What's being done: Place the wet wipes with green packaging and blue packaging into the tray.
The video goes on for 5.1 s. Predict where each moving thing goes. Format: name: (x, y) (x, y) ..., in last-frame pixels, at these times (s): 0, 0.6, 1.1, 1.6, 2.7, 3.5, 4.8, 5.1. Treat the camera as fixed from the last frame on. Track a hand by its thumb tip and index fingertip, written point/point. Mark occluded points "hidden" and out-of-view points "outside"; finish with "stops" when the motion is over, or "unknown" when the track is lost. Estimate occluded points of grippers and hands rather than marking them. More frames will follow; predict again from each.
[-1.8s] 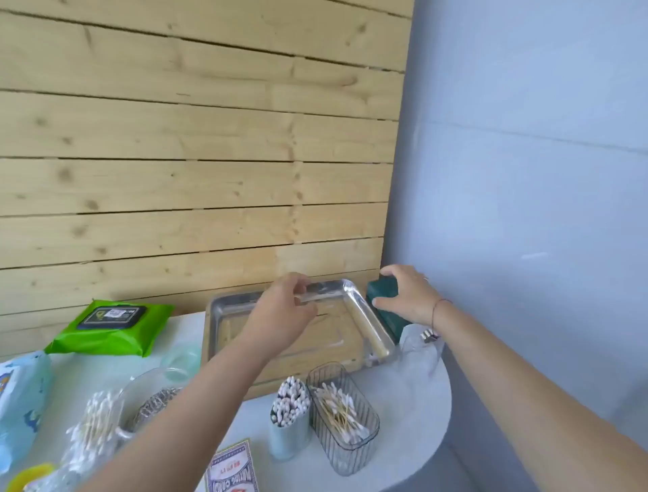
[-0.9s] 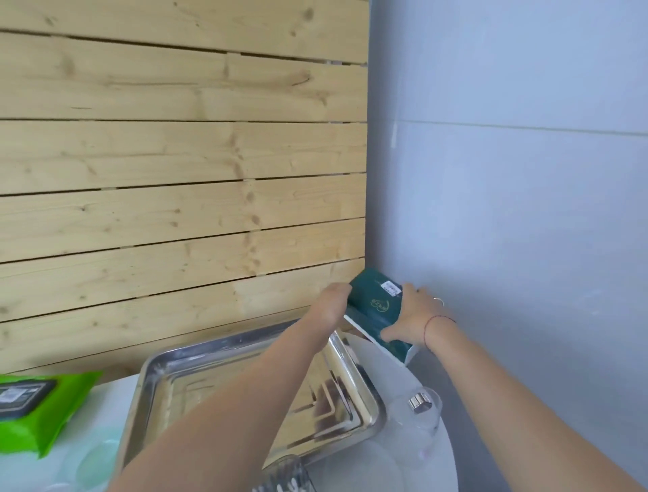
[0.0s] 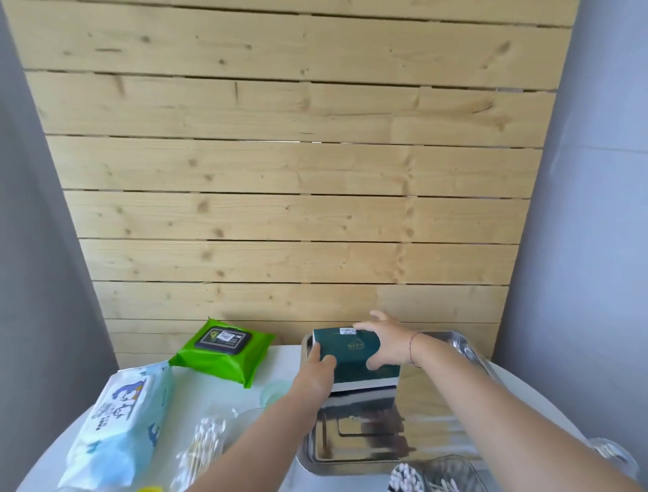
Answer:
green wet wipes pack: (223, 351) (223, 351) (225, 350) (236, 310) (360, 410) (358, 412) (347, 430) (347, 430)
blue wet wipes pack: (124, 421) (124, 421) (124, 421) (124, 421) (124, 421) (124, 421) (112, 374) (234, 337)
left hand: (330, 361)/(327, 339) (229, 326)/(231, 330) (210, 331)/(197, 341) (222, 293)/(221, 297) (352, 397)/(349, 389) (340, 381)/(339, 373) (111, 346)/(113, 360) (211, 314)/(223, 322)
right hand: (367, 365)/(354, 322) (277, 346)/(289, 300) (247, 340)/(253, 351) (270, 306)/(264, 308) (392, 398)/(388, 381) (393, 381)/(392, 367) (106, 371)/(125, 344) (235, 328)/(233, 299)

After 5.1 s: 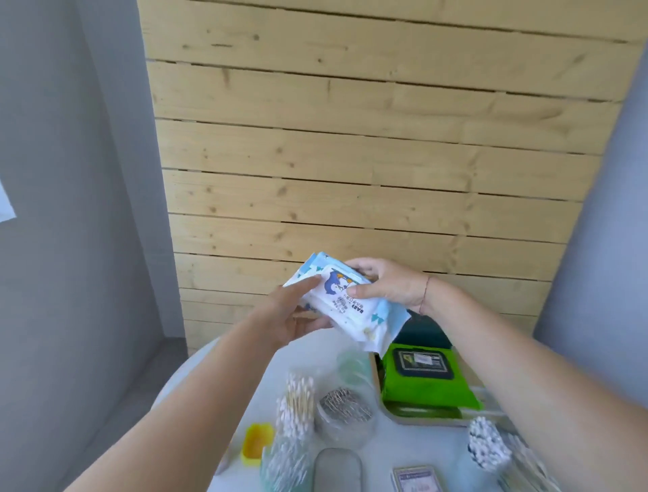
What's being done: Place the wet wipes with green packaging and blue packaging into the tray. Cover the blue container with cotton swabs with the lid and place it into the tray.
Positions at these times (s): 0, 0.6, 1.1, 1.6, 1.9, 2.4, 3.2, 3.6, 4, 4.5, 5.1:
blue wet wipes pack: (347, 301) (426, 345) (428, 351) stops
blue cotton swab container: (482, 456) (482, 456) (482, 456) (482, 456) (482, 456) (481, 460) (448, 430) (465, 420) (562, 400) (599, 406) (568, 380)
tall clear lid with knob: outside outside outside outside outside outside outside outside outside (646, 434) outside
left hand: (326, 281)/(330, 289) (421, 341)/(407, 346) (412, 338)/(385, 316) (409, 336)/(384, 316) (447, 416)/(428, 363) outside/(470, 452) (476, 459)/(445, 427) (492, 446)/(465, 418) (600, 430)/(563, 400) (640, 445)/(597, 399) (598, 416)/(577, 372)
right hand: (345, 295)/(335, 271) (449, 338)/(454, 343) (447, 335)/(460, 332) (456, 333)/(470, 322) (488, 412)/(473, 364) (499, 479)/(462, 433) (453, 452)/(430, 402) (472, 440)/(449, 388) (604, 411)/(587, 346) outside/(626, 400) outside

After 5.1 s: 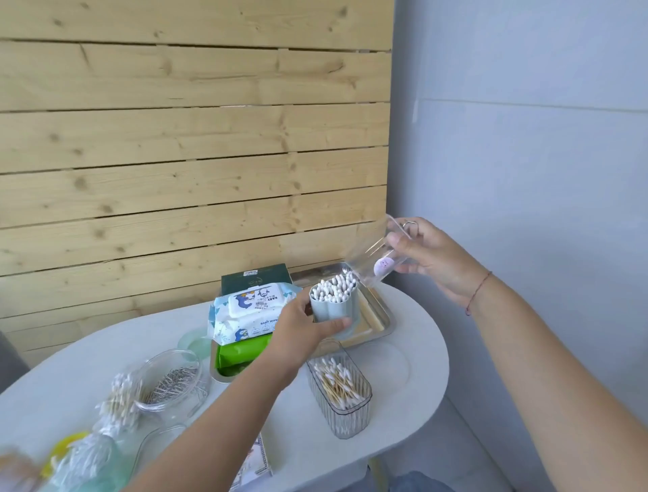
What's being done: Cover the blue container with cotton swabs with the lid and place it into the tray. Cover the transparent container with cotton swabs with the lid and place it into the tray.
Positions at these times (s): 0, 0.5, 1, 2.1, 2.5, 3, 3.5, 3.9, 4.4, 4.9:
blue cotton swab container: (334, 302) (292, 325) (278, 326) (294, 277) (316, 263) (305, 268) (306, 274) (304, 280) stops
tall clear lid with knob: (378, 253) (307, 274) (282, 279) (295, 262) (316, 251) (305, 260) (305, 267) stops
left hand: (350, 324)/(340, 294) (303, 342)/(295, 314) (289, 340)/(281, 315) (312, 298)/(299, 280) (312, 257)/(299, 232) (299, 268)/(299, 252) (285, 267)/(289, 249) (261, 271)/(274, 254) (225, 359)/(237, 331) (198, 489)/(174, 445)
right hand: (384, 234)/(384, 233) (304, 256)/(307, 245) (280, 268)/(281, 247) (286, 265)/(296, 264) (300, 253)/(320, 254) (289, 264)/(311, 262) (305, 284)/(313, 278) (304, 281)/(332, 258) (250, 374)/(255, 322) outside/(223, 417)

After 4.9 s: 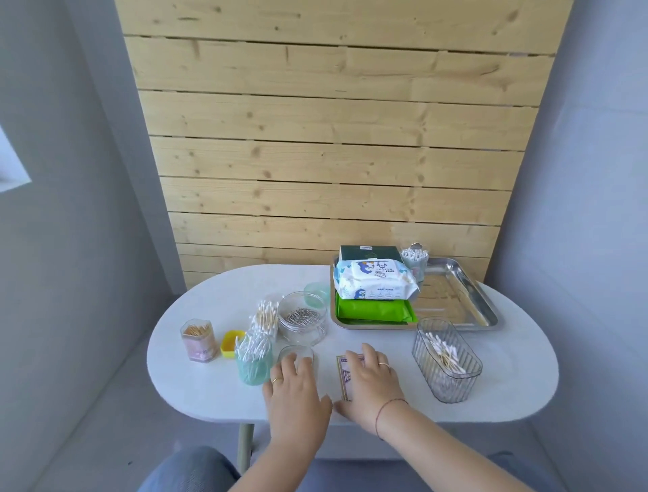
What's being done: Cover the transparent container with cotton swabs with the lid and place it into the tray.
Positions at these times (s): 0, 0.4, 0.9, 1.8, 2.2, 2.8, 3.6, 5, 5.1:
clear ribbed cotton swab container: (446, 360) (446, 360) (446, 360) (446, 360) (446, 360) (434, 362) (434, 358) (455, 271) (448, 271)
clear oblong lid: (296, 360) (294, 369) (415, 343) (441, 334) (445, 337) (435, 341) (436, 337) (456, 256) (450, 256)
left hand: (326, 393)/(310, 358) (316, 435)/(318, 404) (407, 343)/(413, 328) (435, 339)/(442, 341) (438, 338)/(434, 329) (431, 322)/(410, 314) (410, 320)/(415, 323) (451, 258)/(453, 263) (445, 263)/(442, 266)
right hand: (331, 398)/(345, 351) (334, 393)/(344, 346) (417, 318)/(427, 298) (456, 329)/(452, 311) (467, 334)/(462, 316) (447, 331)/(437, 319) (462, 328)/(446, 324) (448, 273)/(477, 257) (447, 274)/(467, 258)

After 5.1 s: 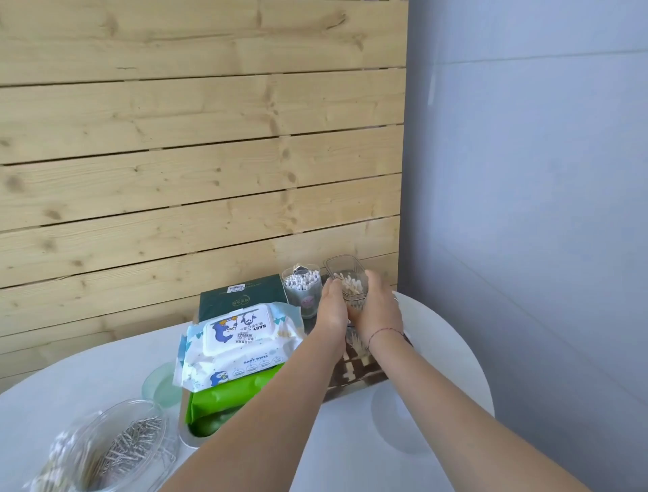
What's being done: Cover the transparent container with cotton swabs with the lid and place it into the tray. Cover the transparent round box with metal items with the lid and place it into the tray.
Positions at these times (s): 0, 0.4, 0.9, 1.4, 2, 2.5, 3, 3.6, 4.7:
clear round box of metal clips: (124, 449) (124, 449) (124, 449) (124, 449) (120, 447) (148, 452) (142, 442) (197, 438) (268, 377)
clear round lid: (403, 419) (403, 419) (372, 425) (335, 432) (86, 416) (115, 440) (94, 440) (162, 439) (256, 363)
left hand: (341, 285)/(344, 282) (339, 288)/(343, 289) (347, 375)/(360, 376) (283, 430)/(288, 404) outside/(106, 491) outside (16, 469)/(119, 413) (108, 432)/(194, 404) (225, 377)/(247, 392)
right hand: (345, 300)/(366, 270) (345, 313)/(369, 267) (361, 415)/(405, 349) (312, 479)/(358, 370) (51, 483)/(57, 362) outside/(83, 414) outside/(25, 403) outside/(98, 389) (209, 453)/(247, 302)

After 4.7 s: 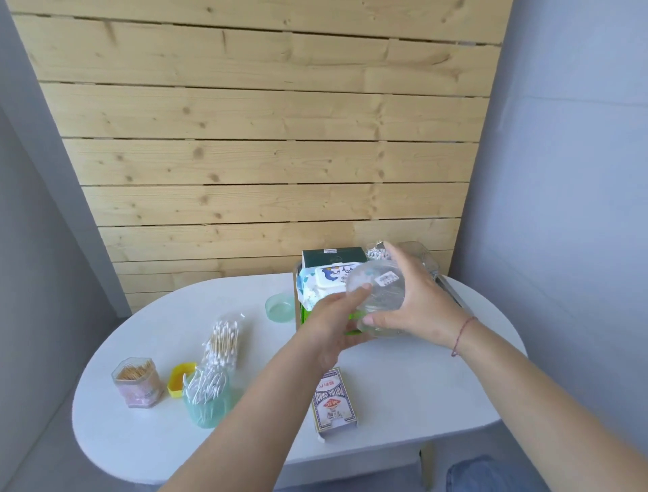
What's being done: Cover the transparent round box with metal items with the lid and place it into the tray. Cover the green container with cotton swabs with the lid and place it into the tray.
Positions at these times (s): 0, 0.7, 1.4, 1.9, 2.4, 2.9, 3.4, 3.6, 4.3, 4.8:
clear round box of metal clips: (376, 299) (432, 303) stops
clear round lid: (377, 283) (434, 288) (426, 293) (435, 291) stops
green cotton swab container: (209, 397) (209, 397) (209, 397) (209, 397) (209, 397) (209, 397) (212, 389) (212, 385) (252, 352) (257, 349)
translucent green lid: (280, 307) (280, 307) (280, 307) (280, 307) (280, 307) (280, 307) (275, 311) (273, 312) (245, 323) (259, 334)
left hand: (367, 281)/(373, 297) (424, 286)/(411, 294) (416, 313)/(409, 311) (427, 316)/(435, 308) (325, 352)/(324, 325) (220, 416)/(184, 406) (233, 391)/(186, 375) (233, 385)/(191, 366) (275, 357)/(237, 325) (281, 352)/(265, 333)
right hand: (360, 318)/(380, 242) (453, 293)/(463, 296) (441, 299)/(452, 302) (445, 298)/(448, 296) (343, 354)/(344, 336) (248, 353)/(222, 333) (278, 315)/(262, 296) (287, 314)/(265, 305) (238, 327)/(252, 311) (254, 355)/(232, 316)

